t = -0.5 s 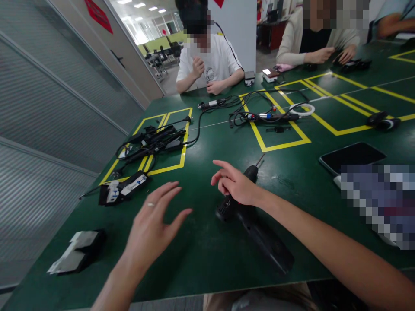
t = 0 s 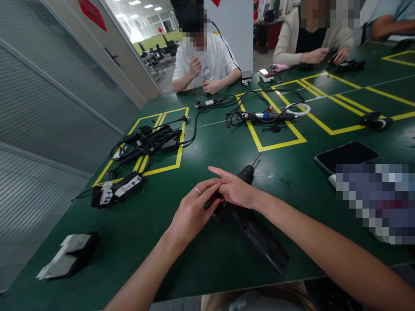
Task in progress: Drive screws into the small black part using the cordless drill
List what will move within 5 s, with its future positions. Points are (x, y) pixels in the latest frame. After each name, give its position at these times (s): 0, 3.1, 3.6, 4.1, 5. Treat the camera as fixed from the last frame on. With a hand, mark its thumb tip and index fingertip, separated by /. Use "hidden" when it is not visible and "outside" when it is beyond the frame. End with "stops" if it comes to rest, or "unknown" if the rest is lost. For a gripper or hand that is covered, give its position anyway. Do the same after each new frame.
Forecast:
black cordless drill: (245, 217) (245, 217) (245, 217) (245, 217) (236, 203)
small black part with white labels: (69, 256) hidden (155, 203) (217, 156) (225, 148)
right hand: (215, 193)/(208, 168) (224, 176)/(217, 169) (222, 254)/(210, 268) (221, 291)/(203, 249) (244, 223)/(240, 189)

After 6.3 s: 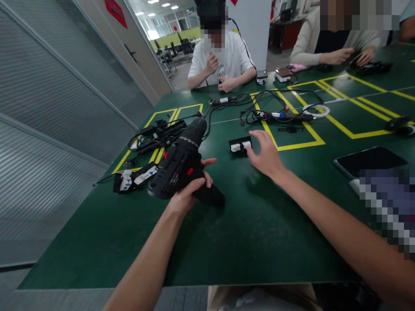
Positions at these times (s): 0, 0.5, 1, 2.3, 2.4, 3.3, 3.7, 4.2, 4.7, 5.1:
black cordless drill: (188, 173) (199, 176) (211, 182) (212, 182) (212, 181) stops
left hand: (206, 180)/(206, 164) (209, 182)/(217, 165) (222, 194)/(227, 179) (222, 190)/(227, 178) (223, 189)/(228, 179) (228, 188)/(229, 180) stops
right hand: (251, 148)/(250, 133) (242, 146)/(241, 136) (245, 146)/(245, 134) (246, 146)/(245, 135) stops

